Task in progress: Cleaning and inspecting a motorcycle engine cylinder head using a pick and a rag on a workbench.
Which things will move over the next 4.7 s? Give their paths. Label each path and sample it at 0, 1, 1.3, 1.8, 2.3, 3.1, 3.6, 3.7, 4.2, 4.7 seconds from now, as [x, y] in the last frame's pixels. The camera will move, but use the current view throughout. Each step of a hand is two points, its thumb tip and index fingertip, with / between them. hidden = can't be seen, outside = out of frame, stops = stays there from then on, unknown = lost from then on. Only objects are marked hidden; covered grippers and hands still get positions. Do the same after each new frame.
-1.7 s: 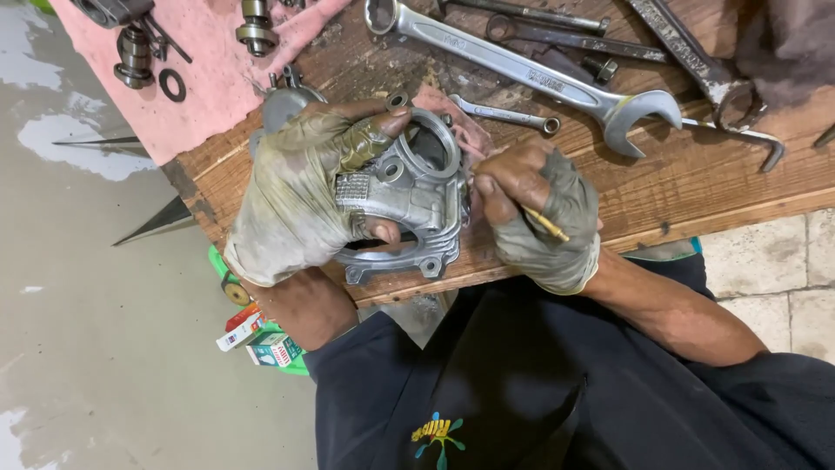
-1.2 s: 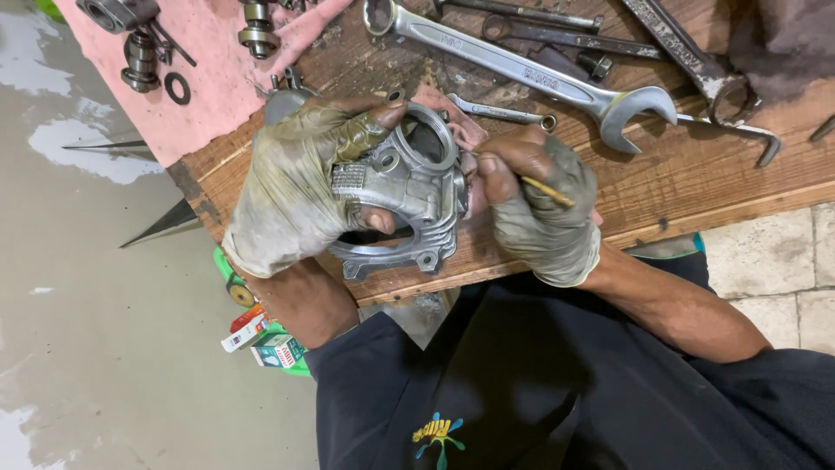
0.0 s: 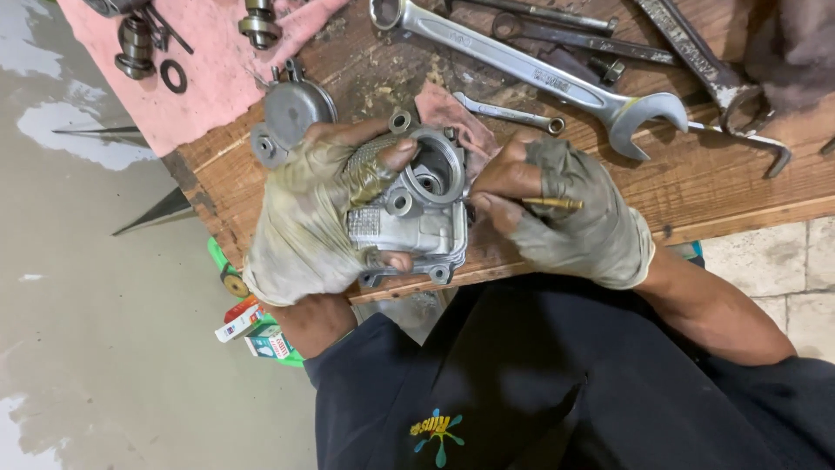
grey aluminium cylinder head: [411, 206] [399, 224] [401, 234] [406, 241] [412, 240] stops
thin pick with brass-tipped handle: [524, 200] [515, 244] [509, 283] [516, 286] [545, 232] [525, 265] [511, 286] [509, 290] [520, 274] [524, 273]
small dirty pink rag: [470, 136] [470, 136] [470, 136] [470, 136] [484, 168] [487, 175] [482, 183] [487, 189] [484, 181] [477, 187]
left hand: [393, 180]/[380, 137] [421, 301]/[408, 203] [425, 310]/[411, 217] [434, 285]/[421, 238] [457, 295]/[421, 234] [461, 299]/[425, 232] [458, 273]/[419, 226] [461, 297]/[420, 230] [462, 276]/[416, 225] [460, 289]/[386, 205]
right hand: [480, 200]/[481, 210] [535, 213]/[537, 223] [484, 235]/[470, 249] [497, 277]/[472, 263] [549, 205]/[524, 198] [501, 239]/[475, 231] [505, 245]/[497, 249] [470, 262]/[458, 266] [507, 247]/[490, 249] [555, 315]/[516, 272]

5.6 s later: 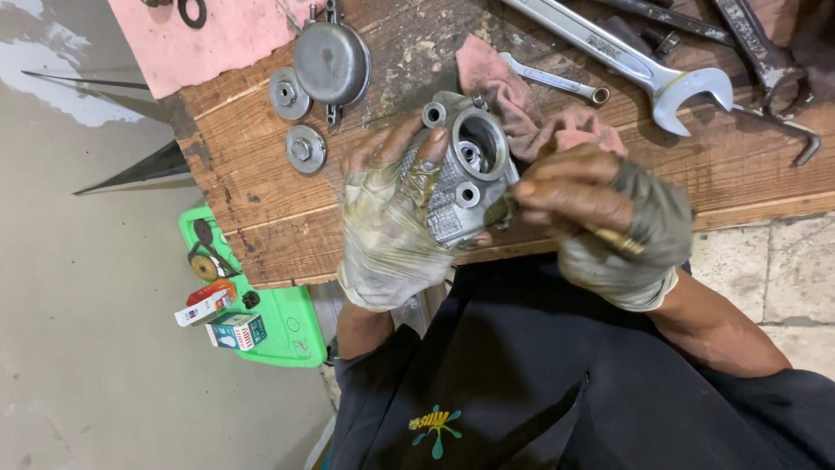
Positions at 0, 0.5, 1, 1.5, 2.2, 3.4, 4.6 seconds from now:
grey aluminium cylinder head: [457, 170] [456, 177] [458, 180] [459, 176] [462, 175] [458, 158] [463, 145]
thin pick with brass-tipped handle: [581, 223] [513, 263] [527, 246] [537, 231] [562, 216] [580, 164] [572, 188]
left hand: [494, 220]/[437, 132] [476, 204]/[447, 146] [471, 208]/[450, 151] [474, 200]/[448, 148] [488, 216]/[445, 144] [488, 216]/[427, 111] [490, 201]/[418, 89]
right hand: [535, 206]/[536, 195] [502, 247]/[490, 209] [499, 218]/[488, 204] [498, 222]/[484, 205] [519, 212]/[518, 212] [535, 157]/[542, 157] [542, 175]/[537, 175]

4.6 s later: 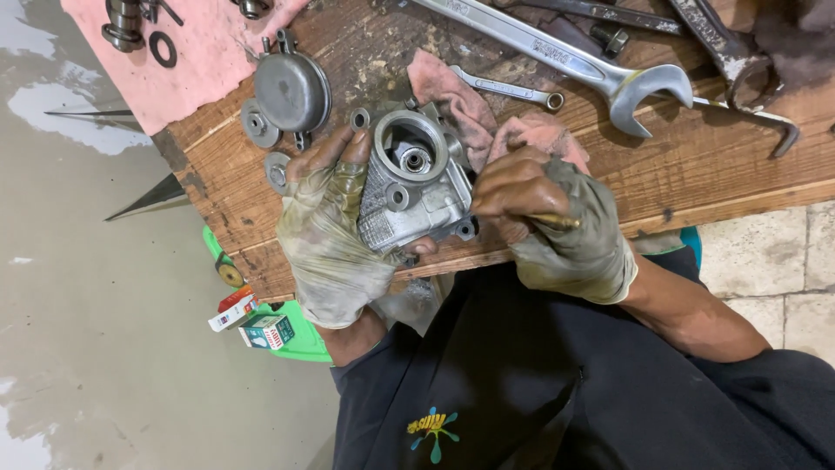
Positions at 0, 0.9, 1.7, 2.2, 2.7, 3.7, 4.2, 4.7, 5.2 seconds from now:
grey aluminium cylinder head: [411, 184] [396, 168] [403, 175] [400, 176] [383, 174] [375, 188] [384, 163] [346, 186] [319, 188]
thin pick with brass-tipped handle: [524, 217] [521, 168] [526, 157] [528, 164] [528, 177] [495, 229] [472, 197] [450, 196] [429, 188]
left hand: [442, 237]/[362, 132] [412, 207]/[339, 99] [424, 219]/[353, 115] [426, 218]/[366, 116] [438, 280]/[384, 182] [409, 187]/[365, 104] [343, 150]/[328, 138] [338, 186]/[251, 115] [311, 234]/[254, 156]
right hand: [496, 204]/[486, 208] [469, 170]/[477, 167] [469, 154]/[483, 156] [472, 171]/[485, 168] [474, 174]/[486, 166] [453, 209]/[457, 236] [430, 180]/[444, 178] [412, 186]/[419, 178] [395, 183]/[404, 172]

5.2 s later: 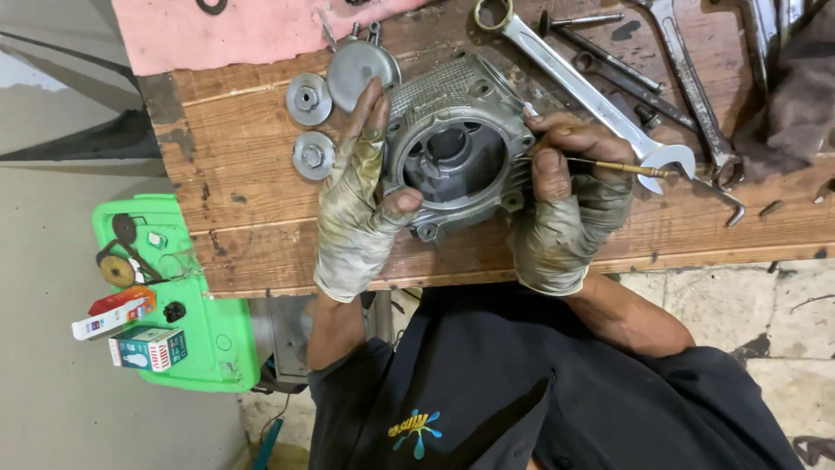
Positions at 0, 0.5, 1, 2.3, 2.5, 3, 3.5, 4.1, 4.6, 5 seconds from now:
grey aluminium cylinder head: [459, 146] [455, 141] [459, 144] [474, 181] [474, 172] [494, 175] [532, 152] [541, 141] [529, 155] [519, 154]
thin pick with brass-tipped handle: [590, 162] [594, 151] [598, 154] [583, 172] [581, 175] [608, 143] [635, 103] stops
left hand: [420, 193]/[385, 104] [418, 188]/[383, 96] [438, 190]/[382, 100] [477, 242]/[394, 167] [477, 231]/[393, 156] [457, 220]/[413, 149] [480, 184]/[469, 135] [509, 249]/[471, 71] [514, 226]/[512, 150] [504, 230]/[495, 143]
right hand: [552, 154]/[567, 146] [553, 144]/[568, 134] [557, 154]/[564, 146] [589, 211]/[591, 182] [526, 206]/[565, 164] [552, 153]/[562, 137] [597, 116]/[597, 110] [607, 109]/[597, 93] [574, 117]/[566, 111] [628, 107]/[616, 81]

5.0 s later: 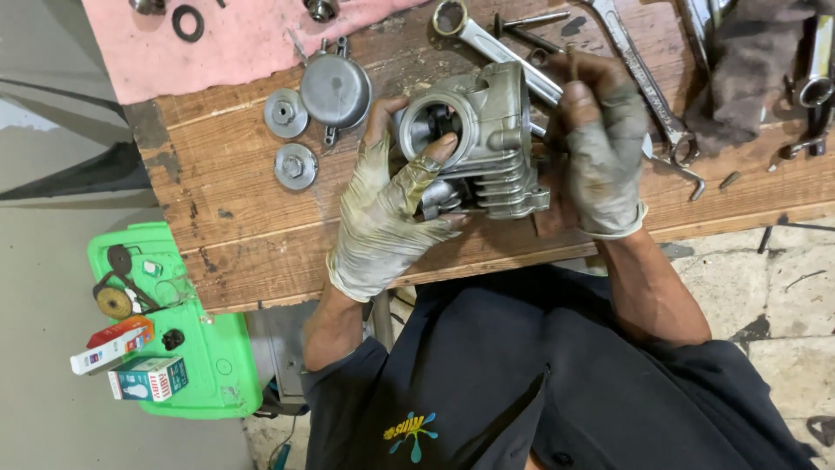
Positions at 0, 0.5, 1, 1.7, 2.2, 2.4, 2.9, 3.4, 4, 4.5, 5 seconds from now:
thin pick with brass-tipped handle: [574, 81] [642, 156] [596, 156] [609, 148] [605, 181] [607, 168] [569, 191] [536, 210] [514, 220] [509, 217] [525, 233]
left hand: [472, 217]/[450, 133] [483, 209]/[468, 143] [481, 205]/[463, 142] [481, 204]/[465, 137] [488, 203]/[470, 137] [489, 207]/[473, 137] [469, 191]/[478, 142] [460, 203]/[479, 152] [454, 183]/[471, 148] [481, 196]/[478, 156] [481, 198]/[477, 158]
right hand: [569, 90]/[557, 68] [606, 155]/[631, 157] [554, 159]/[584, 153] [581, 128]/[621, 157] [563, 164]/[594, 175] [557, 159]/[603, 171] [548, 166]/[549, 176] [505, 196]/[525, 197] [517, 216]/[521, 210] [506, 219]/[507, 219] [499, 200]/[514, 207]

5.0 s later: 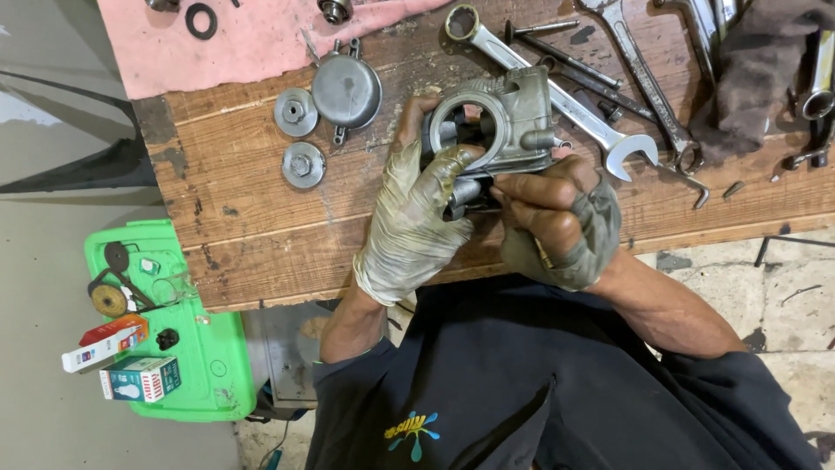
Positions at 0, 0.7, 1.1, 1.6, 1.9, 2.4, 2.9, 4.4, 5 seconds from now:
grey aluminium cylinder head: [491, 137] [489, 137] [488, 136] [490, 140] [486, 142] [490, 131] [488, 121] [490, 120] [492, 111]
thin pick with brass-tipped handle: [528, 232] hidden hidden [531, 195] [529, 192] [525, 187] [514, 167] hidden hidden
left hand: [485, 197]/[483, 157] [480, 183]/[484, 152] [474, 181]/[482, 156] [499, 197]/[482, 154] [500, 198]/[483, 153] [490, 190]/[477, 137] [479, 179]/[469, 120] [459, 174]/[482, 127] [455, 173]/[483, 119]
right hand: [503, 199]/[518, 206] [502, 200]/[502, 213] [494, 191]/[502, 204] [538, 191]/[515, 180] [600, 154]/[596, 179] [540, 178]/[506, 173] [532, 162]/[495, 150] [531, 156]/[499, 149] [522, 154]/[487, 147]

